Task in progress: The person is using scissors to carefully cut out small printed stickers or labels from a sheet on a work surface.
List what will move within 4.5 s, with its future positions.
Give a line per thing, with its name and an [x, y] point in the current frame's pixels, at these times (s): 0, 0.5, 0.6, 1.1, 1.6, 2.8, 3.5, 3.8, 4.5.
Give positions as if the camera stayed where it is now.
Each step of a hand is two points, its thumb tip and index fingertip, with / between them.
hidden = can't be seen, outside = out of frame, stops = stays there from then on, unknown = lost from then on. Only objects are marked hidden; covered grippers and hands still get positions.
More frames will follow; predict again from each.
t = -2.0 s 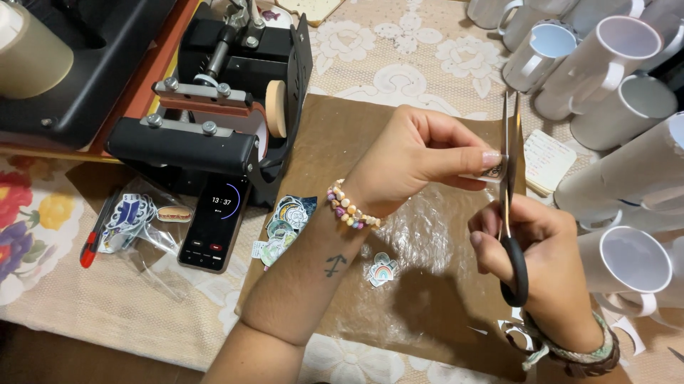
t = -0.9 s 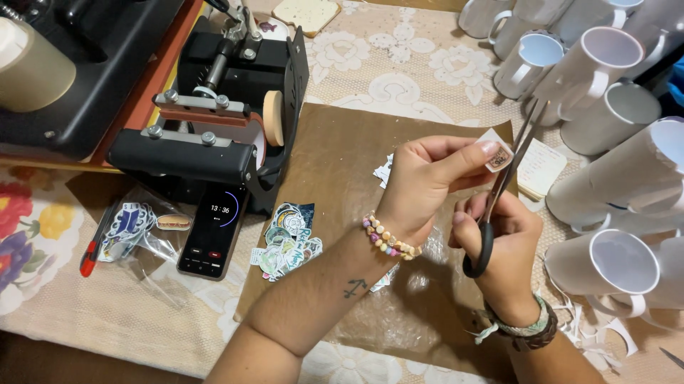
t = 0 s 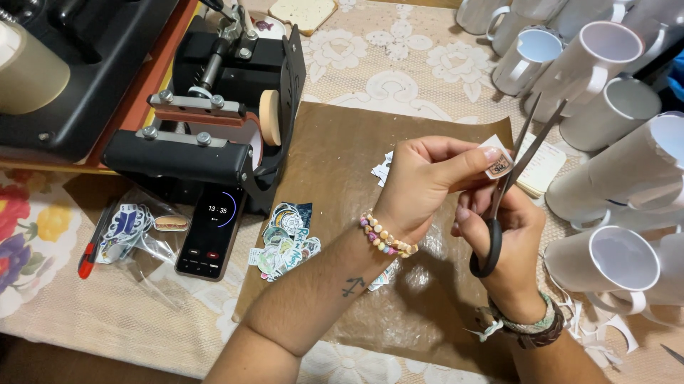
black-handled scissors: [502, 192] [505, 193] [505, 195] [502, 213] [496, 213] [512, 189] [514, 191] [515, 204] [516, 228]
small printed sticker: [496, 159] [493, 157] [489, 158] [479, 167] [471, 170] [506, 159] [504, 160] [495, 166] [480, 195]
left hand: [497, 153]/[495, 168] [490, 152]/[489, 156] [486, 153]/[483, 157] [476, 163]/[477, 160] [473, 166]/[470, 163] [498, 165]/[498, 165] [497, 164]/[496, 160] [487, 172]/[488, 166] [476, 200]/[475, 194]
right hand: [457, 207]/[482, 221] [462, 215]/[482, 225] [463, 220]/[488, 228] [473, 241]/[497, 248] [472, 244]/[492, 250] [468, 209]/[489, 219] [476, 214]/[499, 225] [482, 234]/[503, 238] [509, 268]/[524, 273]

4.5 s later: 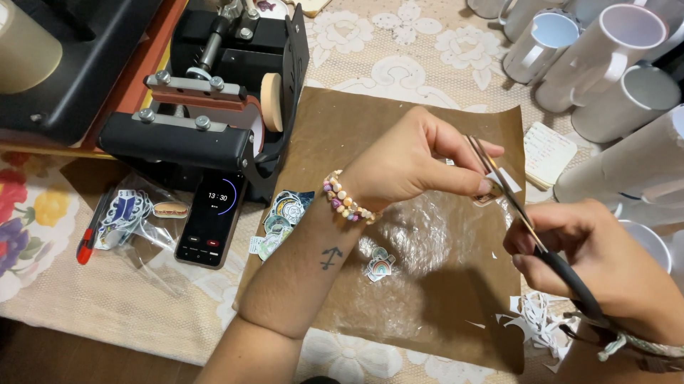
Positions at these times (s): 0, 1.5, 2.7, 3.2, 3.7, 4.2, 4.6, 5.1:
black-handled scissors: [526, 222] [516, 176] [529, 184] [523, 186] [520, 183] [517, 180] [519, 182] [518, 188]
small printed sticker: [492, 187] [509, 147] [512, 148] [505, 148] [506, 151] [507, 151] [506, 151] [501, 155]
left hand: [487, 191]/[487, 185] [501, 148]/[501, 143] [506, 148]/[506, 140] [502, 143]/[500, 140] [505, 148]/[503, 136] [505, 148]/[505, 138] [502, 149]/[503, 140] [499, 149]/[498, 142]
right hand: [517, 263]/[532, 268] [483, 206]/[504, 209] [496, 214]/[520, 220] [494, 220]/[517, 225] [487, 214]/[511, 218] [484, 208]/[504, 215] [487, 210]/[506, 215] [493, 218]/[512, 226]

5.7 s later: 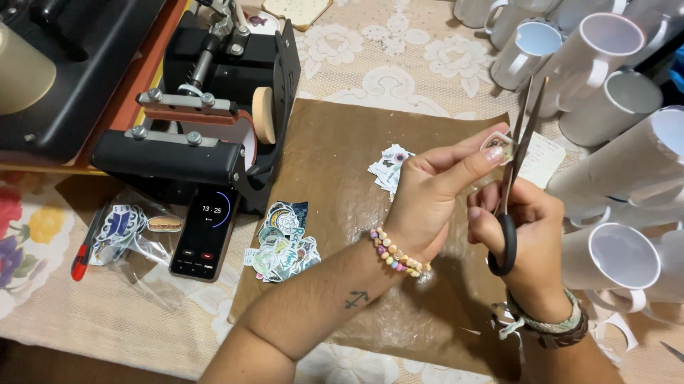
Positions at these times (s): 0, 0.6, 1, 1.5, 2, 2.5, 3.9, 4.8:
black-handled scissors: [510, 183] [513, 186] [513, 189] [513, 197] [519, 205] [505, 204] stops
small printed sticker: [498, 148] [500, 157] [500, 157] [494, 161] [492, 158] [487, 161] [489, 164] [485, 168]
left hand: [497, 157]/[502, 151] [503, 165]/[500, 178] [503, 164]/[495, 187] [492, 167]/[495, 160] [491, 164]/[494, 156] [485, 166]/[490, 159] [488, 169]/[495, 159] [484, 173]/[484, 171]
right hand: [470, 210]/[493, 222] [472, 207]/[493, 220] [473, 213]/[493, 221] [477, 224]/[494, 231] [480, 231]/[508, 239] [467, 228]/[496, 240] [467, 226]/[491, 236] [476, 235]/[497, 243]

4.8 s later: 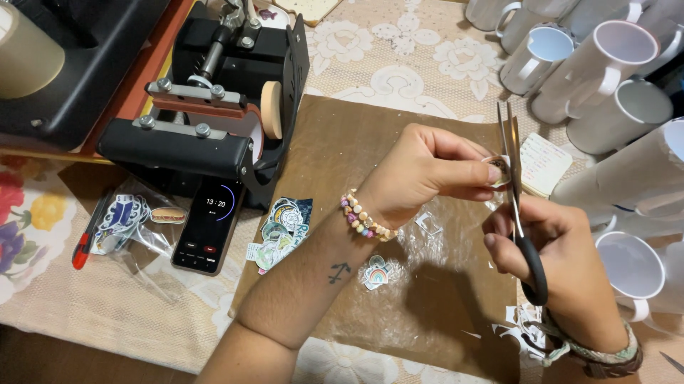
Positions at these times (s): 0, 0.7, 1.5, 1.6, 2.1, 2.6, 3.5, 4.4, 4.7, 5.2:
black-handled scissors: [516, 211] [521, 207] [517, 195] [518, 195] [523, 203] [527, 214] [496, 267] [352, 241] [358, 243] [360, 245]
small printed sticker: [498, 171] [503, 165] [506, 171] [507, 171] [504, 175] [502, 185] [378, 278] hidden hidden hidden
small bunch of cut stickers with a rainbow sticker: [375, 273] [375, 273] [375, 273] [375, 273] [375, 273] [375, 273] [374, 282] [315, 274] hidden hidden
left hand: [496, 176]/[496, 173] [503, 170]/[506, 164] [503, 167]/[505, 166] [504, 168]/[505, 166] [505, 171]/[505, 166] [504, 183]/[507, 174] [396, 273]/[389, 268] [335, 212]/[346, 217] [343, 216]/[353, 224] [350, 225]/[353, 229]
right hand: [485, 237]/[505, 246] [489, 231]/[507, 242] [481, 218]/[503, 230] [481, 217]/[504, 231] [494, 230]/[510, 239] [504, 248]/[512, 248] [475, 293]/[477, 274] [392, 253]/[392, 222] [413, 289]/[431, 239] [462, 271]/[482, 233]

